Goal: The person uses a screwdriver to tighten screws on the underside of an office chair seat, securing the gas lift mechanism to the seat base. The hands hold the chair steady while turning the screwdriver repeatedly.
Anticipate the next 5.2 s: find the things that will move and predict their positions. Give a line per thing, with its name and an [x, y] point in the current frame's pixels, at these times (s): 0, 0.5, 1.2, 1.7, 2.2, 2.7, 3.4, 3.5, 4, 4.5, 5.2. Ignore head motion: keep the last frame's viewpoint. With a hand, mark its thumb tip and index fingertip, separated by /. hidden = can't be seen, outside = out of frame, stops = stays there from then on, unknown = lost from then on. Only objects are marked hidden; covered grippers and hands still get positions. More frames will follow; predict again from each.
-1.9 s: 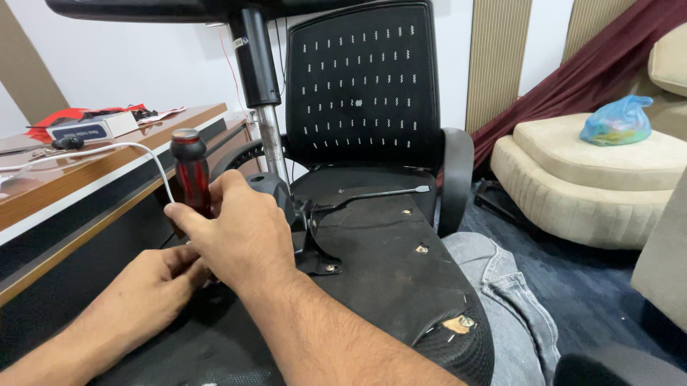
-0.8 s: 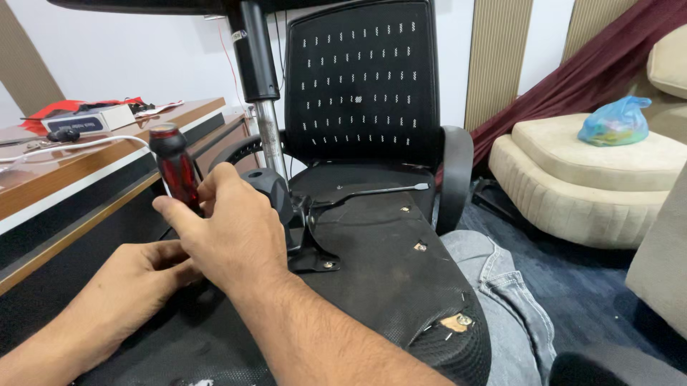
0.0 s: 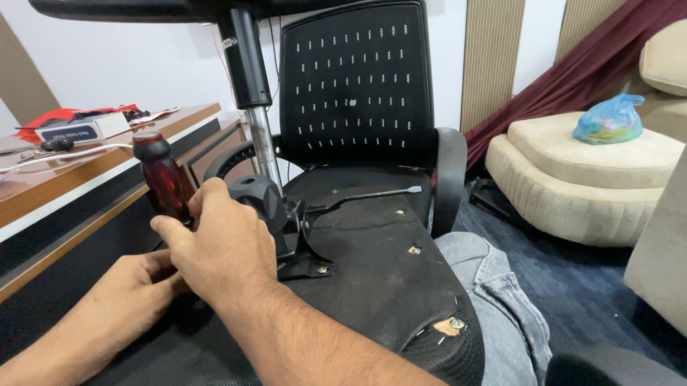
red and black screwdriver: [165, 189] [157, 188] [168, 181] [199, 194] [178, 189] [189, 182] [185, 183] [185, 182] [181, 187] [178, 180] [164, 186]
left hand: [191, 277]/[195, 280] [195, 265]/[208, 269] [194, 264]/[206, 267] [191, 265]/[199, 274] [183, 280]/[194, 283] [195, 269]/[203, 271] [192, 262]/[203, 265] [195, 262]/[202, 267] [194, 274]/[202, 272] [194, 278]/[205, 279] [187, 274]/[191, 280]
right hand: [159, 224]/[198, 215] [171, 218]/[183, 212] [174, 212]/[179, 213] [160, 208]/[182, 228] [160, 214]/[189, 210] [184, 207]/[212, 178] [167, 202]/[207, 183] [171, 199]/[211, 181] [159, 202]/[193, 190] [172, 189]/[192, 177] [159, 214]/[186, 197]

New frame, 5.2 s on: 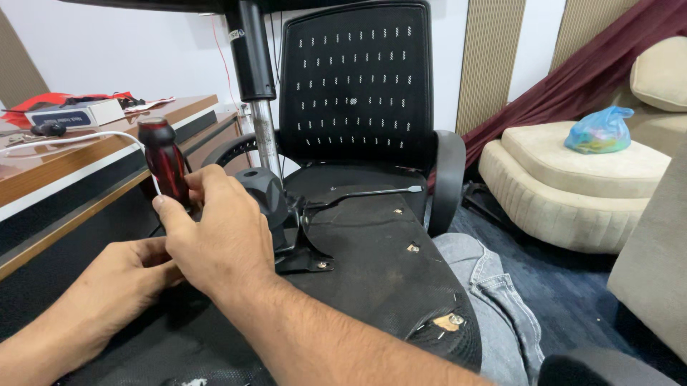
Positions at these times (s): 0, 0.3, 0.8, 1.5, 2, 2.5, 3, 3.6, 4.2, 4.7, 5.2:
red and black screwdriver: [170, 175] [174, 170] [147, 168] [193, 162] [200, 163] [199, 166] [193, 165] [188, 160] [190, 161] [177, 172] [192, 160]
left hand: [186, 266]/[189, 272] [194, 257]/[198, 262] [179, 272]/[190, 277] [190, 262]/[195, 273] [200, 255]/[201, 263] [196, 262]/[192, 272] [199, 255]/[206, 258] [199, 256]/[203, 263] [201, 255]/[208, 256] [193, 261]/[199, 259] [193, 262]/[198, 267]
right hand: [164, 203]/[191, 187] [166, 197]/[198, 172] [156, 186]/[171, 160] [192, 184]/[213, 158] [195, 186]/[219, 153] [182, 178]/[209, 147] [175, 177]/[209, 168] [182, 179]/[208, 171] [193, 180]/[204, 163] [152, 193]/[189, 185] [195, 181]/[205, 158]

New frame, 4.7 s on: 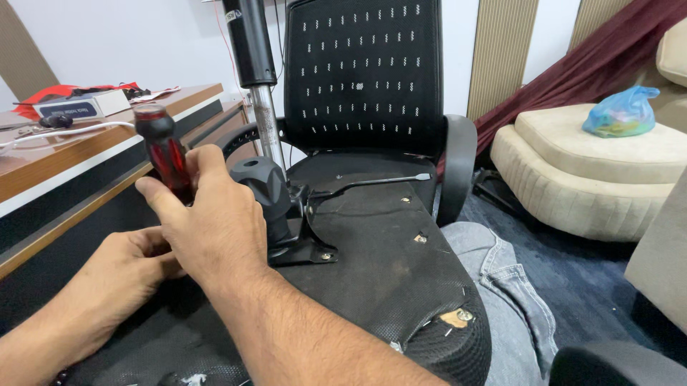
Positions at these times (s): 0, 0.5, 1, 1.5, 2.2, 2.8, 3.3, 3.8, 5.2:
red and black screwdriver: [170, 163] [184, 151] [176, 162] [174, 157] [170, 164] [181, 158] [187, 160] [190, 169] [170, 166]
left hand: [193, 254]/[200, 252] [193, 255]/[199, 259] [202, 255]/[200, 264] [190, 253]/[191, 270] [192, 253]/[192, 268] [192, 245]/[199, 261] [189, 258]/[188, 274] [200, 256]/[201, 263] [191, 250]/[195, 263]
right hand: [142, 186]/[184, 176] [187, 173]/[199, 148] [157, 188]/[198, 166] [159, 179]/[182, 163] [151, 188]/[196, 173] [164, 183]/[200, 174] [175, 185]/[196, 163] [165, 179]/[191, 171] [145, 191]/[195, 186]

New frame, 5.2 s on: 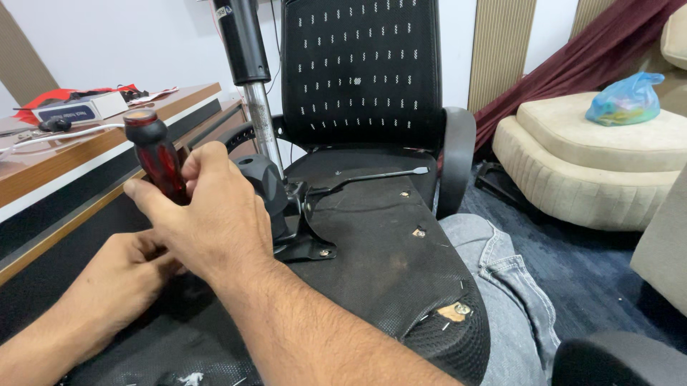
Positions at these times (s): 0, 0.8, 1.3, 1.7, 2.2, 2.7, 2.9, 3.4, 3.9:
red and black screwdriver: [162, 167] [172, 161] [165, 166] [143, 173] [153, 166] [168, 175] [161, 172] [178, 163] [177, 165]
left hand: [189, 250]/[194, 263] [188, 256]/[188, 270] [183, 270]/[179, 283] [188, 258]/[187, 268] [202, 251]/[204, 259] [183, 268]/[183, 285] [189, 256]/[192, 274] [191, 257]/[191, 275] [196, 253]/[204, 262]
right hand: [137, 193]/[189, 186] [159, 184]/[180, 161] [150, 196]/[170, 182] [126, 202]/[181, 196] [151, 187]/[175, 174] [161, 204]/[175, 207] [143, 193]/[186, 185] [164, 184]/[185, 170] [149, 179]/[184, 177]

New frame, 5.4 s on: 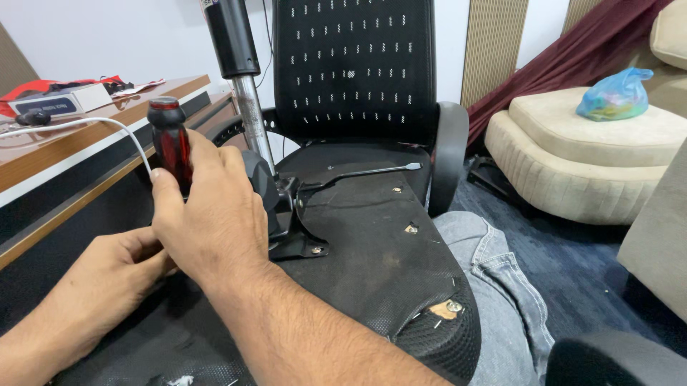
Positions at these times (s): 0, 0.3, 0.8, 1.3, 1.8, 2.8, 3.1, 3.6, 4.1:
red and black screwdriver: [174, 154] [174, 150] [158, 158] [164, 154] [140, 155] [167, 166] [163, 158] [169, 159] [175, 156]
left hand: [178, 252]/[188, 257] [180, 251]/[186, 258] [179, 256]/[181, 270] [180, 255]/[181, 272] [176, 255]/[181, 264] [177, 259]/[181, 277] [178, 253]/[187, 267] [180, 260]/[177, 280] [178, 257]/[182, 269]
right hand: [163, 177]/[187, 141] [175, 174]/[193, 137] [147, 180]/[173, 156] [155, 180]/[181, 161] [136, 187]/[176, 166] [142, 190]/[174, 182] [149, 184]/[188, 173] [156, 184]/[181, 149] [158, 184]/[185, 163]

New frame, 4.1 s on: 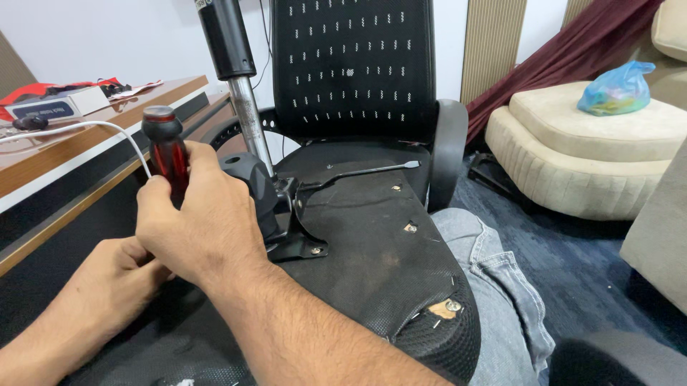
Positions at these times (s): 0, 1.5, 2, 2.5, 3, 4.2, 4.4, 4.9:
red and black screwdriver: [170, 162] [288, 99] [328, 130] [270, 131] [291, 119] [290, 128] [290, 124] [300, 130]
left hand: [177, 261]/[180, 273] [220, 266]/[225, 257] [313, 246]/[318, 241] [304, 241]/[296, 254] [309, 241]/[309, 238] [305, 250]/[313, 242] [311, 237]/[314, 235] [306, 244]/[309, 237]
right hand: [152, 190]/[180, 168] [253, 97]/[278, 110] [301, 126]/[325, 136] [263, 151]/[298, 119] [293, 139]/[297, 137] [276, 146]/[305, 146] [283, 133]/[305, 132] [274, 153]/[317, 151]

